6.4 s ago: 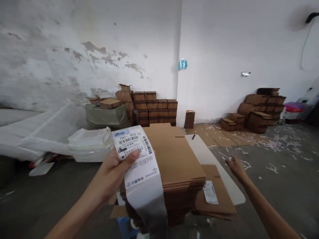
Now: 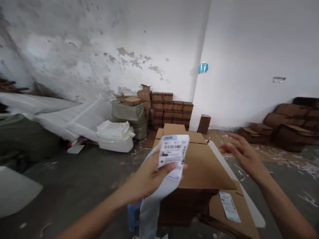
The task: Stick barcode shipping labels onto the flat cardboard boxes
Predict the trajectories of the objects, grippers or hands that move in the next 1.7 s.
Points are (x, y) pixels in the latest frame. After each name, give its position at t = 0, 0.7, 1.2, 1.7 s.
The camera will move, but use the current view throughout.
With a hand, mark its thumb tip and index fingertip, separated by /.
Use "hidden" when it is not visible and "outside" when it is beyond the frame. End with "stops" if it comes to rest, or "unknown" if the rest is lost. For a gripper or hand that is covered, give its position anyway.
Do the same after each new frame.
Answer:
strip of shipping labels: (168, 169) (151, 156) (164, 167) (176, 175)
flat cardboard box: (197, 163) (197, 163) (217, 169) (232, 213)
barcode shipping label: (173, 158) (198, 147) (212, 168) (230, 218)
left hand: (178, 164)/(183, 159) (145, 142)/(148, 145) (168, 158)/(169, 156) (184, 174)/(189, 165)
right hand: (214, 148)/(211, 141) (197, 139)/(199, 138) (240, 168)/(236, 162) (194, 161)/(190, 148)

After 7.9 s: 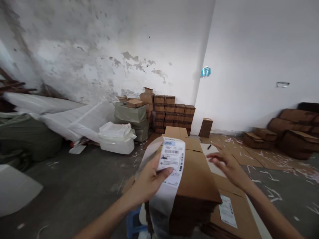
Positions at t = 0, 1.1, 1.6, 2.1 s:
strip of shipping labels: (168, 171) (142, 169) (154, 173) (172, 179)
flat cardboard box: (192, 171) (192, 171) (213, 177) (235, 211)
barcode shipping label: (171, 159) (192, 155) (208, 178) (235, 221)
left hand: (174, 168)/(173, 152) (134, 158)/(141, 156) unknown

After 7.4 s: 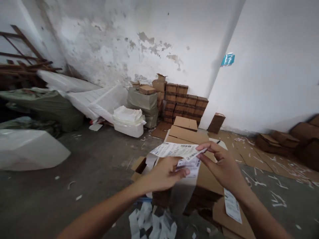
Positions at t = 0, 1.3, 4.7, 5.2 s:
strip of shipping labels: (185, 170) (183, 157) (168, 164) (174, 160)
barcode shipping label: (190, 159) (231, 202) hidden hidden
flat cardboard box: hidden hidden (198, 159) (217, 160)
barcode shipping label: hidden hidden (193, 162) (208, 161)
left hand: (190, 166)/(192, 168) (188, 156)/(192, 151) (171, 153)/(172, 155) (174, 146)/(175, 150)
right hand: (195, 156)/(194, 150) (225, 160)/(226, 147) (215, 169)/(216, 172) (237, 174)/(233, 177)

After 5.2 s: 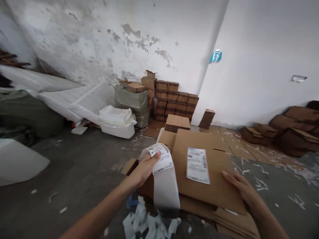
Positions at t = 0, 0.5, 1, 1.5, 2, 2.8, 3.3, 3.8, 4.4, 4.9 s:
strip of shipping labels: (162, 165) (168, 176) (130, 151) (157, 174) (173, 171) (139, 162) (161, 171) (147, 165) (133, 158) (164, 171)
flat cardboard box: (204, 169) (224, 214) (224, 214) hidden hidden hidden hidden hidden hidden hidden
barcode shipping label: (198, 165) (229, 218) (229, 218) hidden hidden hidden hidden hidden hidden hidden
flat cardboard box: (167, 141) (167, 141) (167, 141) (198, 177) (233, 199) (233, 199) hidden hidden hidden hidden
barcode shipping label: hidden (153, 182) hidden (193, 177) (230, 197) (230, 197) hidden hidden hidden hidden
flat cardboard box: hidden hidden hidden hidden (193, 169) (193, 169) (221, 175) (235, 197) (235, 197) hidden
barcode shipping label: hidden hidden hidden hidden (175, 164) (188, 161) (221, 183) (230, 193) hidden hidden
flat cardboard box: hidden hidden hidden hidden hidden hidden (182, 167) (182, 167) (182, 167) (214, 177)
barcode shipping label: hidden hidden hidden hidden hidden hidden hidden (179, 169) (198, 166) (216, 185)
left hand: (162, 151)/(164, 153) (172, 172)/(175, 158) (129, 148)/(137, 144) (162, 168)/(162, 172) (176, 167)/(183, 159) (135, 154)/(142, 154) (164, 164)/(166, 165) unknown

